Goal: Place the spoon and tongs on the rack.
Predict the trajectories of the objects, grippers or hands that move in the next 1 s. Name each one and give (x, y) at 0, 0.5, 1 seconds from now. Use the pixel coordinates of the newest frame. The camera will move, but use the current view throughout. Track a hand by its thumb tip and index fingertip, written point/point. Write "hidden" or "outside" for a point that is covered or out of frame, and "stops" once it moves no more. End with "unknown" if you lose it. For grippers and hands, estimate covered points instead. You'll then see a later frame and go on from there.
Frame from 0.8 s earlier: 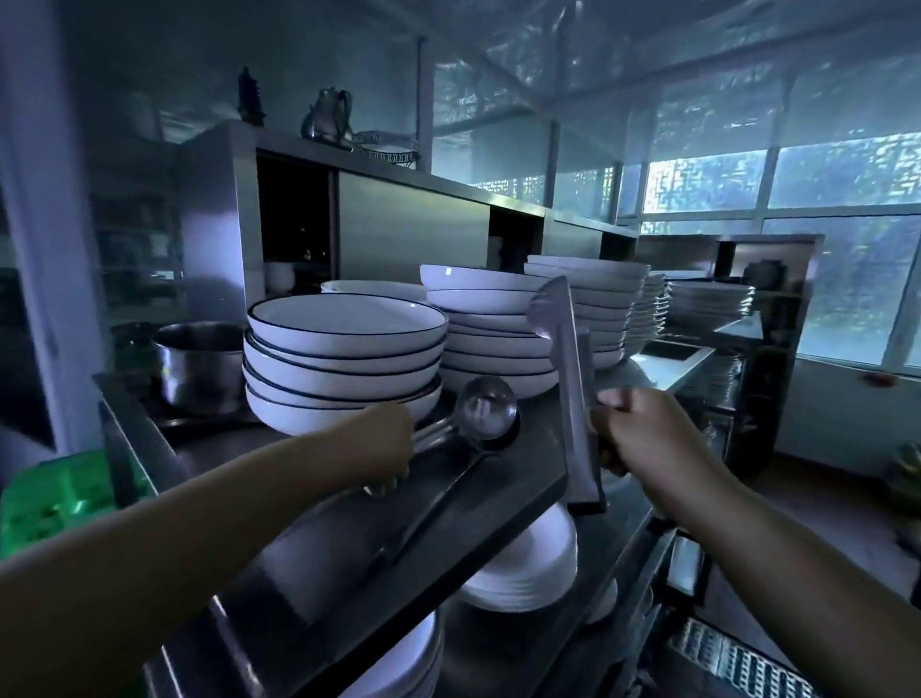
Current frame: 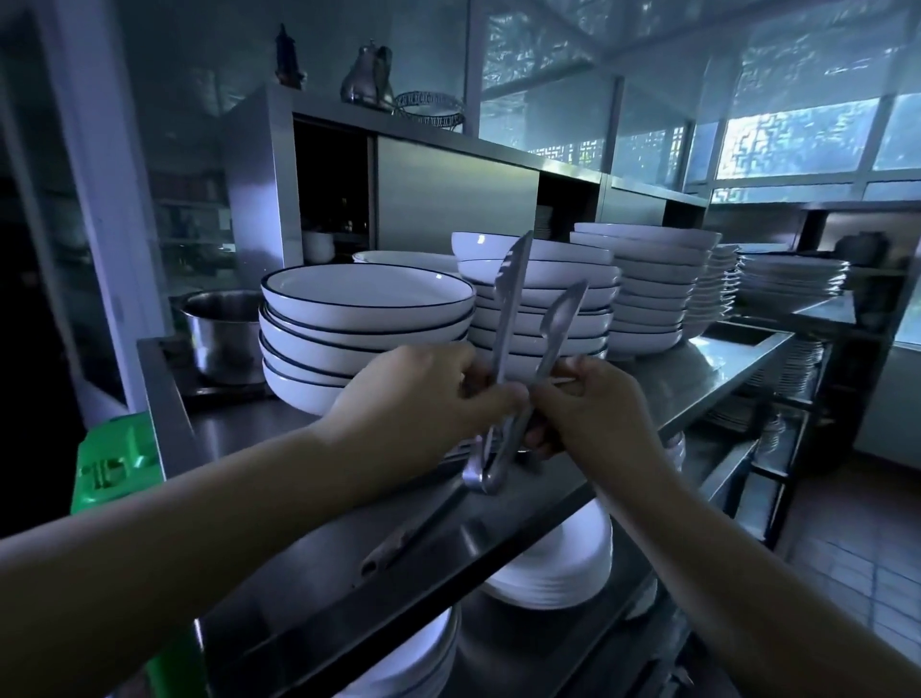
metal serving tongs: (515, 367) (453, 432) (424, 462)
left hand: (519, 389)/(480, 392) (399, 428)/(383, 445) (399, 458)/(385, 456)
right hand: (525, 388)/(529, 383) (588, 388)/(573, 402) (529, 399)/(508, 407)

